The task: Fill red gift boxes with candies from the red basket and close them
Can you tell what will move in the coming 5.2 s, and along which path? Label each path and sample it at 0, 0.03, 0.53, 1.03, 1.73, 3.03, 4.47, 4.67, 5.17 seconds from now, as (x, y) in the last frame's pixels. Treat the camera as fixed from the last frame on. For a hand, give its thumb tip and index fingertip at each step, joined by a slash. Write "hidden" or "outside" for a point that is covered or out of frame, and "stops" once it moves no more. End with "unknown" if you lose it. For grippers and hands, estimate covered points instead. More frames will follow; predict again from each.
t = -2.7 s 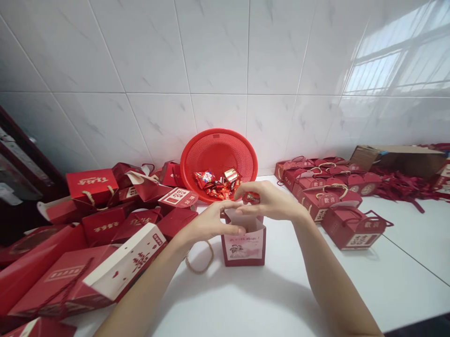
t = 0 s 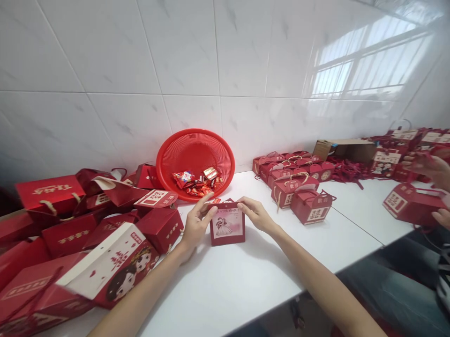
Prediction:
red gift box with pink panel: (228, 224) (228, 224) (413, 192) (340, 200) stops
cartoon couple gift box: (112, 267) (112, 267) (112, 267) (112, 267) (115, 274) (232, 235) (224, 244) (226, 246) (226, 267)
left hand: (217, 209)/(215, 195) (217, 210)/(213, 194) (228, 228)/(228, 226) (227, 238)/(234, 237) (104, 256)/(103, 248) (212, 215)/(216, 221) (217, 226)/(224, 213) (224, 235)/(232, 220) (220, 213)/(223, 213)
right hand: (237, 204)/(235, 210) (238, 204)/(236, 211) outside (349, 184)/(354, 182) (240, 205)/(234, 201) (240, 203)/(245, 218) unknown

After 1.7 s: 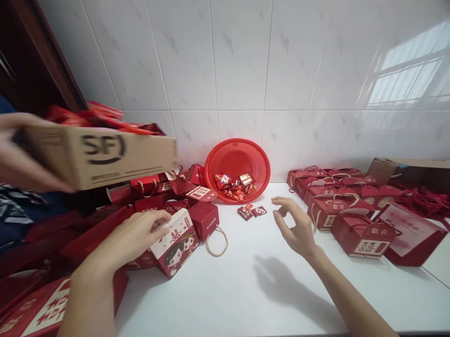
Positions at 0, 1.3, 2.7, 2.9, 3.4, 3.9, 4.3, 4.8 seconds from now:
cartoon couple gift box: (174, 242) (264, 240) (257, 245) (258, 247) (257, 266) stops
handful of red candy packets: hidden hidden hidden hidden hidden hidden (279, 197) (274, 207)
left hand: (171, 226)/(170, 220) (247, 215)/(250, 222) (254, 226)/(259, 216) (259, 236)/(267, 224) (255, 216)/(257, 216) (264, 209)/(262, 208) (263, 216)/(269, 220) (263, 228)/(271, 234)
right hand: (277, 211)/(272, 206) (276, 209)/(279, 226) unknown

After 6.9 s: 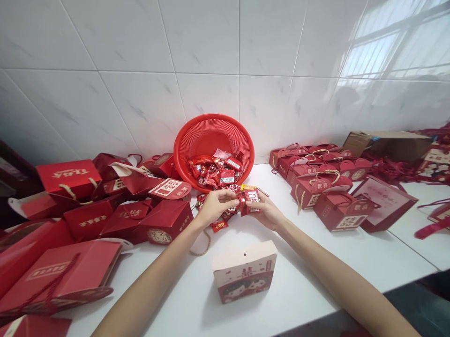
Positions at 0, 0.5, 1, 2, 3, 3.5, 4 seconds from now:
handful of red candy packets: (249, 200) (250, 203) (252, 202) (256, 198) (252, 201) (257, 198) (259, 196)
left hand: (242, 202)/(237, 198) (223, 228)/(224, 227) (217, 228)/(223, 228) (241, 207)/(235, 201) (239, 202)/(240, 193) (226, 192)/(229, 191) (233, 274)/(243, 274)
right hand: (245, 202)/(244, 192) (243, 205)/(244, 196) (245, 206)/(246, 196) (251, 196)/(250, 191) (246, 199)/(244, 192) (249, 195)/(248, 189) (251, 193)/(249, 189)

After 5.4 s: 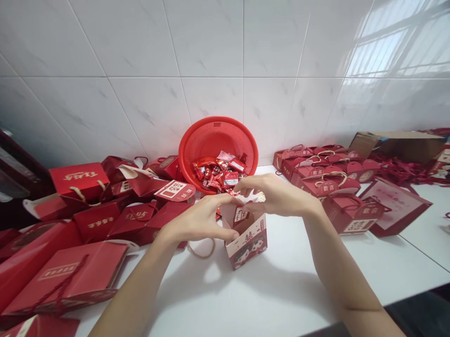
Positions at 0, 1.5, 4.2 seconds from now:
cartoon couple gift box: (245, 236) (245, 225) (431, 211)
left hand: (235, 234)/(246, 203) (232, 208)/(240, 194) (265, 260)/(269, 260)
right hand: (245, 206)/(237, 202) (249, 207)/(247, 207) outside/(449, 187)

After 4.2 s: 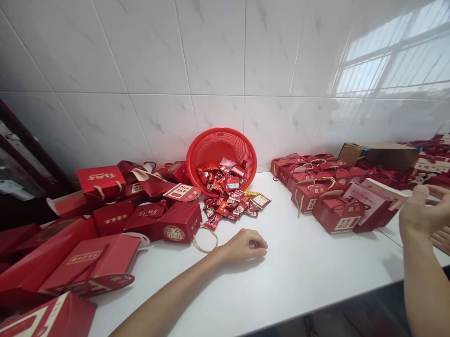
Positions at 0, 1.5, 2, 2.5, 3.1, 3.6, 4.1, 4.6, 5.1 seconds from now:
red gift box with red cord handles: (95, 265) (95, 265) hidden hidden (244, 231) (248, 235) stops
dark red box with tan rope handle: (181, 222) (181, 222) (181, 222) (181, 222) (181, 222) (181, 222) (162, 244) (151, 255) (141, 200)
right hand: (414, 183)/(414, 187) (251, 232)/(246, 236) (249, 233)/(245, 239) (245, 237)/(238, 227) (253, 218)/(247, 206) (255, 218)/(248, 209) (256, 217)/(252, 208) (255, 219)/(249, 209) (254, 221)/(251, 207)

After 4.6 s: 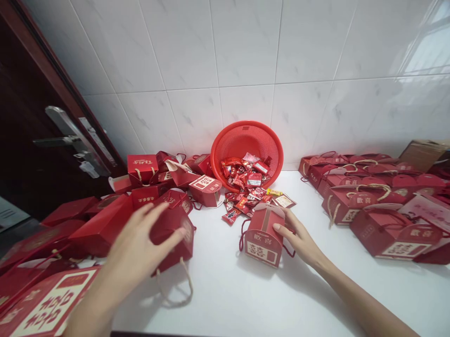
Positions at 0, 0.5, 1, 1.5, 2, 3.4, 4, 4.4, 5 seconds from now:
red gift box with red cord handles: (265, 236) (263, 235) (263, 237) (259, 241) (260, 242) (248, 260) (252, 255) (258, 249) (253, 244)
dark red box with tan rope handle: (171, 238) (167, 187) (165, 190) stops
left hand: (178, 224)/(165, 202) (179, 177)/(159, 163) (270, 214)/(262, 230) (245, 213)/(254, 218) (235, 227)/(256, 219) (248, 289)/(240, 218) (254, 275)/(243, 223) (259, 273)/(248, 213) (236, 213)/(234, 194)
right hand: (274, 222)/(269, 208) (273, 224)/(271, 206) (264, 226)/(269, 218) (258, 233)/(258, 225) (289, 250)/(273, 224) (279, 269)/(254, 223) (274, 264)/(255, 221) (284, 232)/(262, 208) (268, 188)/(267, 187)

